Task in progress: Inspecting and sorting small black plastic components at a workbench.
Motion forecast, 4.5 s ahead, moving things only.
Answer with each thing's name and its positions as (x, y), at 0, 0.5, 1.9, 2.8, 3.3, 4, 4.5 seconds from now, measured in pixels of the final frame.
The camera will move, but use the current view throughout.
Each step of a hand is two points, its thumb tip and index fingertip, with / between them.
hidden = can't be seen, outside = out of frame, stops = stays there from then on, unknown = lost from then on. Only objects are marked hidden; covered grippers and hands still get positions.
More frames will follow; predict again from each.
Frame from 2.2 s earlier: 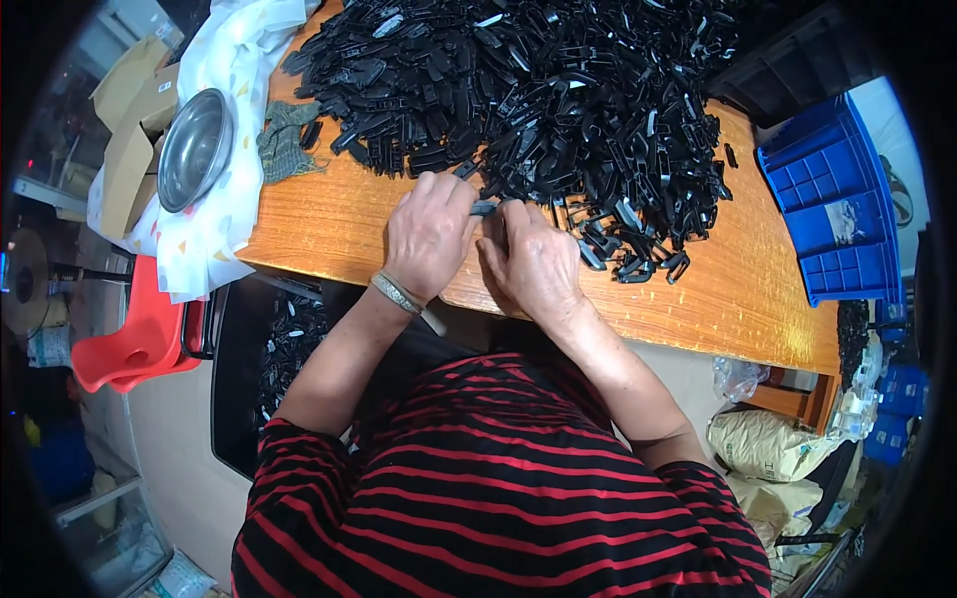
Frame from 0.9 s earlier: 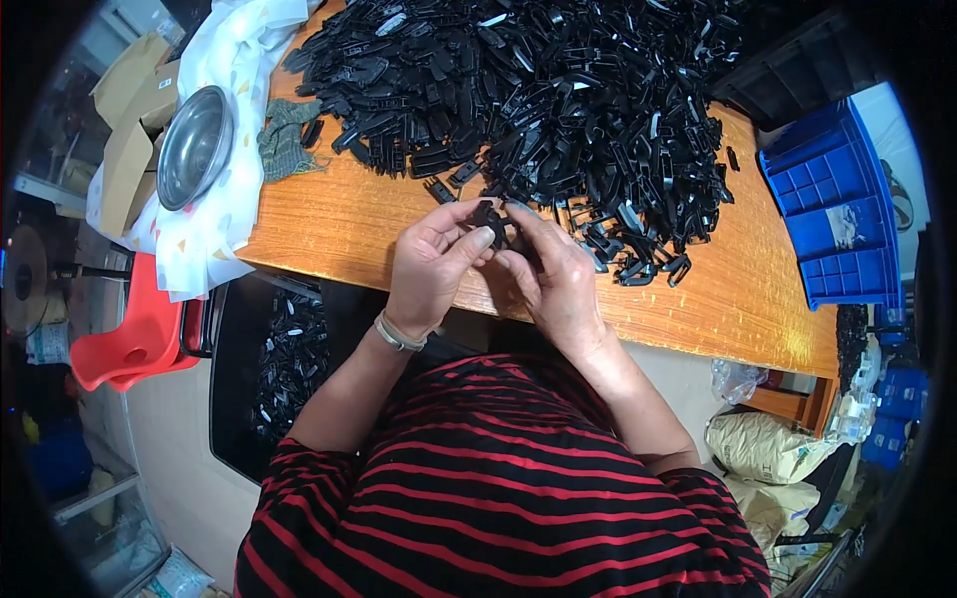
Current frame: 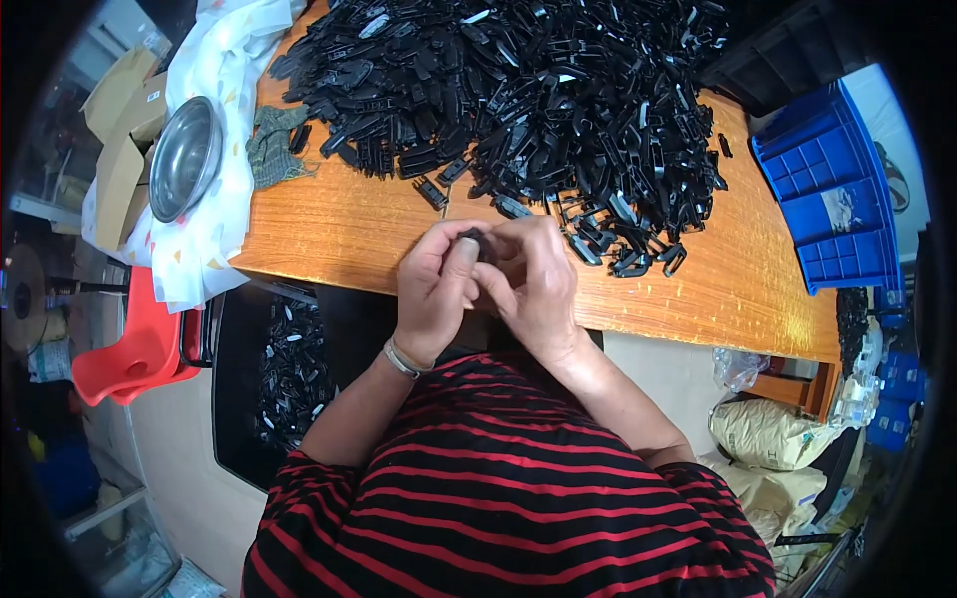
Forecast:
black plastic clip body: hidden hidden (501, 216) (486, 224) (488, 231) (453, 269) hidden
black plastic clip frame: hidden hidden (541, 205) (512, 226) (501, 238) (458, 277) hidden
left hand: (470, 240)/(486, 235) (391, 277)/(404, 307) (489, 220)/(493, 205) (485, 233)/(488, 210) (489, 242)/(493, 213) (449, 230)/(472, 248) (424, 203)/(425, 186)
right hand: (480, 258)/(503, 217) (443, 319)/(448, 280) (543, 222)/(548, 190) (513, 244)/(513, 222) (499, 255)/(506, 228) (474, 298)/(480, 252) (543, 234)/(543, 223)

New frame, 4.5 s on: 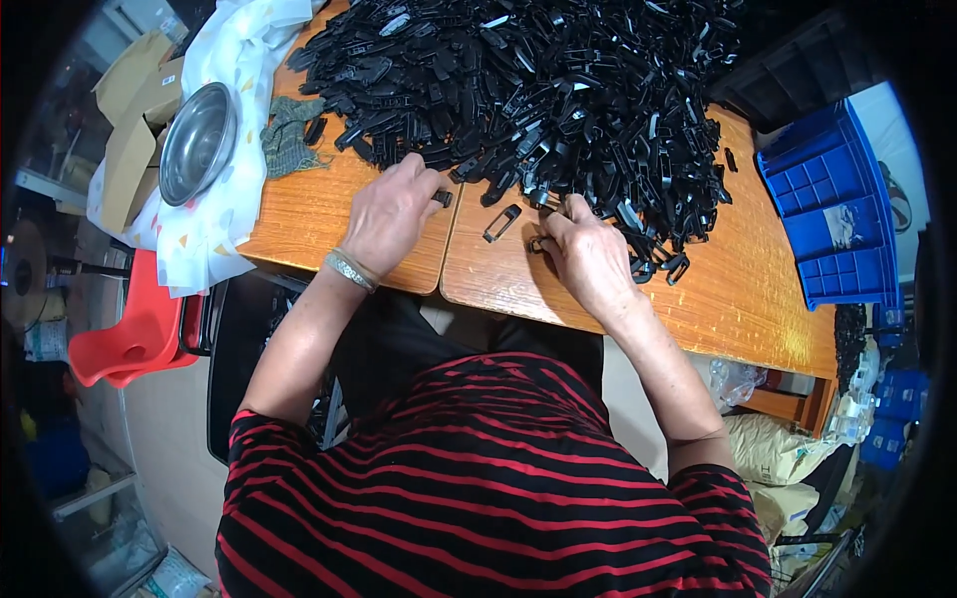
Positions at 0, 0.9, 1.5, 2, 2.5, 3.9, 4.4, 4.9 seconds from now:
black plastic clip body: (440, 196) (483, 225) (475, 218) (484, 223) (469, 271) hidden hidden hidden
black plastic clip frame: (541, 244) (502, 217) (504, 216) (500, 232) (475, 280) hidden hidden hidden
black plastic clip body: hidden hidden hidden hidden hidden (432, 190) (426, 198) (456, 178)
black plastic clip frame: (501, 223) (501, 223) (501, 223) (501, 223) (501, 223) (501, 232) (487, 201) (502, 186)
black plastic clip body: hidden hidden hidden hidden hidden hidden (451, 218) (446, 264)
left hand: (436, 201)/(439, 184) (492, 236)/(499, 216) (474, 225)/(486, 204) (477, 232)/(488, 207) (453, 241)/(476, 267) (427, 197)/(420, 180) (414, 205)/(425, 180) (453, 179)/(457, 162)
right hand: (551, 238)/(552, 227) (513, 226)/(512, 197) (509, 233)/(515, 199) (498, 245)/(503, 215) (447, 294)/(470, 243) (510, 243)/(512, 225) (483, 216)/(496, 199) (499, 192)/(514, 178)

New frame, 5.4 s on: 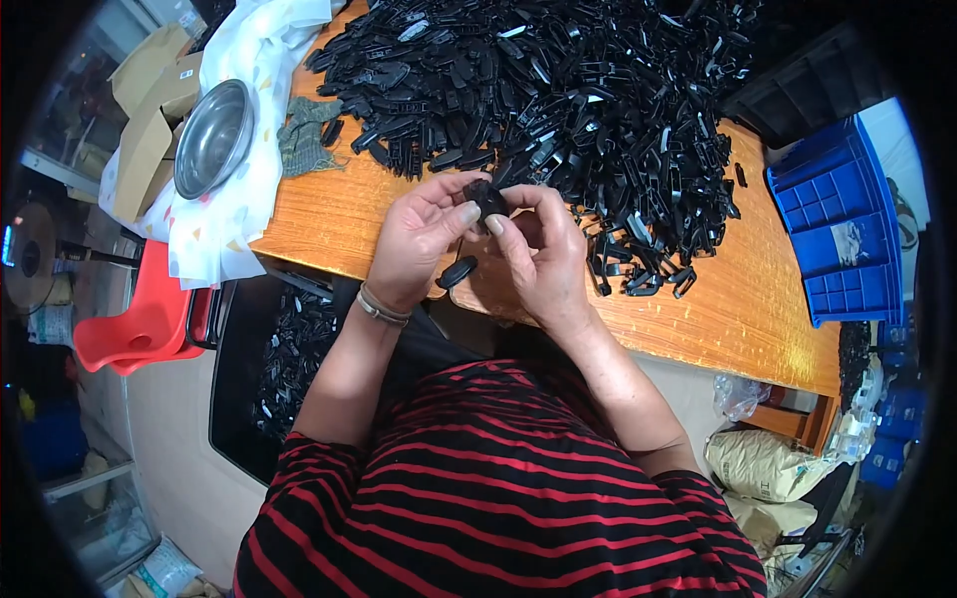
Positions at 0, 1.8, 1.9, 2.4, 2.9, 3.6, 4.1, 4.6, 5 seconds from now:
black plastic clip body: (480, 196) (322, 304) (316, 299) hidden hidden hidden hidden hidden hidden
black plastic clip body: (456, 272) (456, 272) (456, 272) (461, 270) (477, 245) (475, 220) (483, 227) (484, 258) hidden
black plastic clip frame: hidden hidden hidden hidden (530, 187) (498, 233) (501, 236) (489, 268) hidden
left hand: (470, 207)/(478, 178) (322, 302)/(318, 292) (334, 298)/(329, 285) (463, 276)/(453, 259) (484, 258)/(479, 227) (473, 229)/(481, 205) (480, 239)/(488, 210) (470, 233)/(495, 251) (374, 291)/(381, 301)
right hand: (495, 218)/(505, 198) (474, 282)/(479, 256) (487, 266)/(491, 242) (526, 206)/(516, 193) (520, 193)/(546, 173) (499, 246)/(503, 218) (500, 247)/(504, 226) (470, 276)/(496, 229) (449, 286)/(445, 251)

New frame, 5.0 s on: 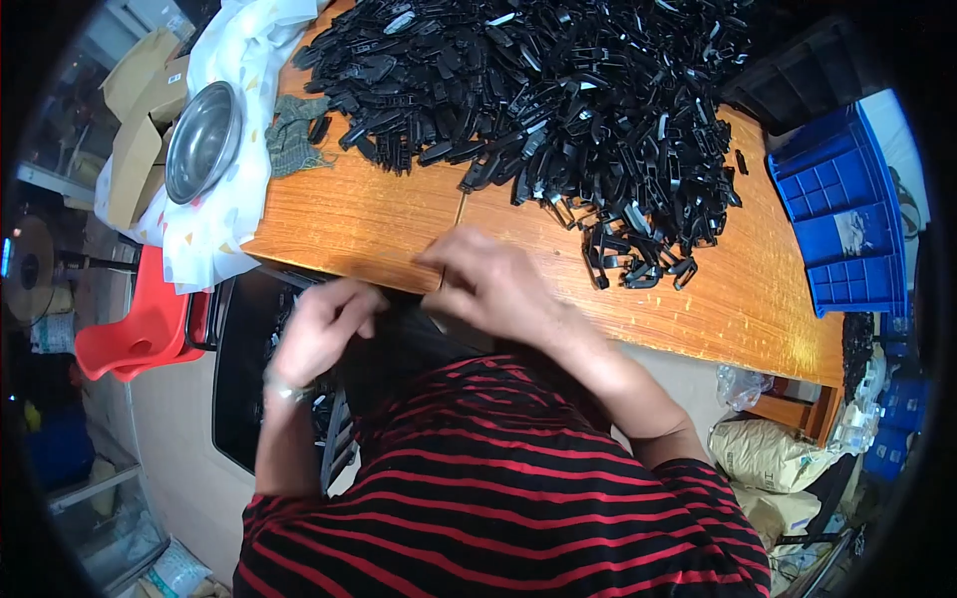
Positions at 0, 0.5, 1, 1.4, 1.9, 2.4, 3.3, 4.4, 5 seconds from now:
black plastic clip body: hidden hidden (471, 172) (468, 203) (476, 209) (482, 218) (468, 250) (418, 266) (401, 258)
black plastic clip frame: hidden hidden (524, 223) (508, 216) (500, 219) (497, 228) (476, 263) (426, 271) (408, 259)
left hand: (362, 292)/(371, 302) (466, 193)/(457, 162) (465, 181)/(459, 162) (468, 216)/(464, 196) (473, 219)/(479, 199) (483, 230)/(487, 199) (471, 244)/(489, 247) (413, 257)/(438, 246) (366, 186)/(363, 183)
right hand: (438, 284)/(433, 248) (501, 180)/(498, 164) (499, 236)/(508, 197) (512, 232)/(518, 211) (496, 233)/(499, 210) (493, 239)/(498, 212) (456, 277)/(465, 229) (429, 286)/(423, 266) (395, 275)/(393, 251)

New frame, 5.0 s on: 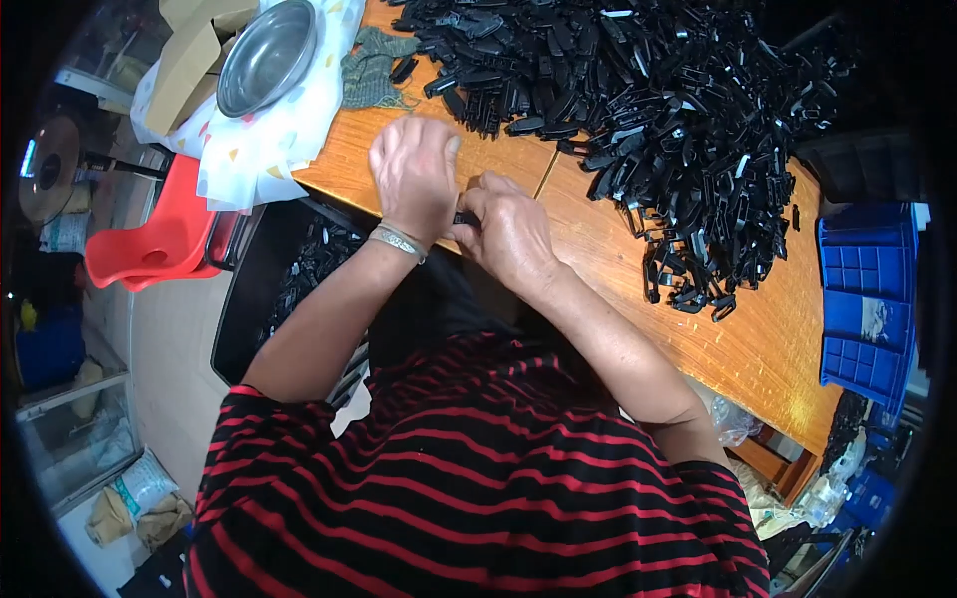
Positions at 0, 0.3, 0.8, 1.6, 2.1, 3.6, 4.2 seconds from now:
black plastic clip body: (467, 218) (467, 222) (507, 221) hidden hidden hidden hidden
black plastic clip frame: (474, 221) (475, 226) (515, 226) hidden hidden hidden hidden
black plastic clip body: hidden hidden hidden hidden hidden (593, 211) (564, 247)
black plastic clip frame: hidden hidden hidden hidden (595, 220) (608, 223) (566, 260)
left hand: (449, 138)/(445, 133) (456, 142)/(456, 136) (520, 231)/(535, 209) (354, 213)/(380, 212) (589, 179)/(575, 175) (586, 221)/(594, 199) (564, 217)/(572, 234)
right hand: (456, 234)/(460, 210) (459, 230)/(463, 208) (526, 222)/(495, 234) (493, 268)/(489, 278) (612, 235)/(615, 228) (602, 238)/(619, 220) (535, 253)/(568, 222)

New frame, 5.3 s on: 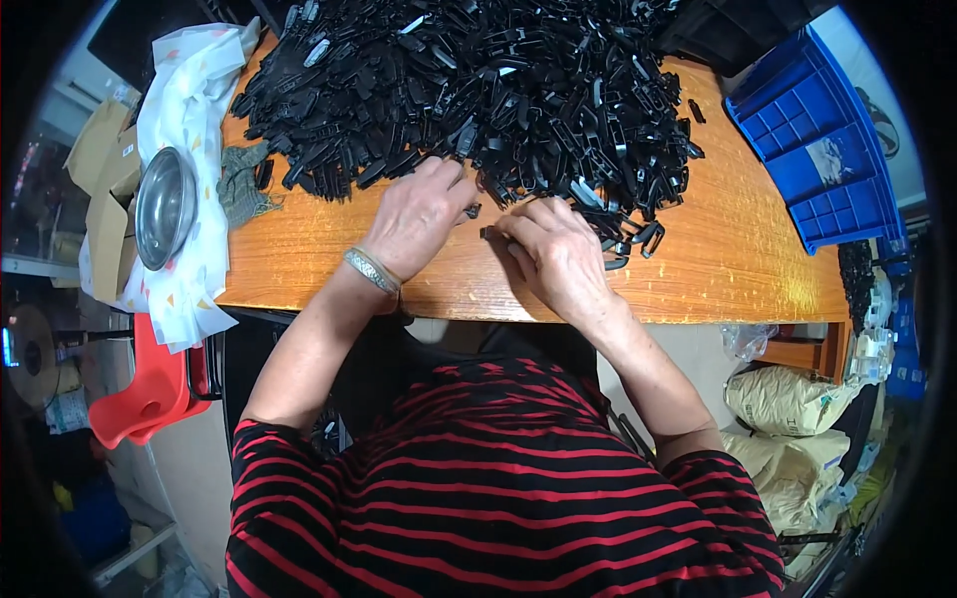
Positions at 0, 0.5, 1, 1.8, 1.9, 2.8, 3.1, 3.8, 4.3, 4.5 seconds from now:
black plastic clip body: (471, 209) (446, 208) (444, 208) (414, 278) (385, 294) hidden hidden hidden hidden hidden
black plastic clip frame: (493, 233) (481, 225) (471, 207) (422, 288) (390, 303) hidden hidden hidden hidden hidden
black plastic clip body: hidden hidden hidden hidden hidden (454, 180) (453, 188) (439, 206) (452, 219) (447, 235)
black plastic clip frame: hidden hidden hidden (510, 234) (510, 234) (490, 253) (494, 229) (463, 205) (463, 227) (456, 242)
left hand: (460, 205)/(463, 197) (444, 225)/(443, 195) (443, 225)/(445, 199) (387, 250)/(420, 270) (355, 265)/(388, 286) (442, 182)/(434, 172) (442, 205)/(434, 184) (436, 217)/(443, 188) (450, 233)/(453, 196) (450, 243)/(457, 214)
right hand: (518, 244)/(513, 224) (494, 232)/(496, 218) (475, 225)/(477, 199) (398, 302)/(410, 255) (384, 326)/(388, 275) (503, 260)/(499, 238) (505, 237)/(512, 219) (475, 221)/(475, 198) (469, 241)/(468, 217) (463, 254)/(468, 220)

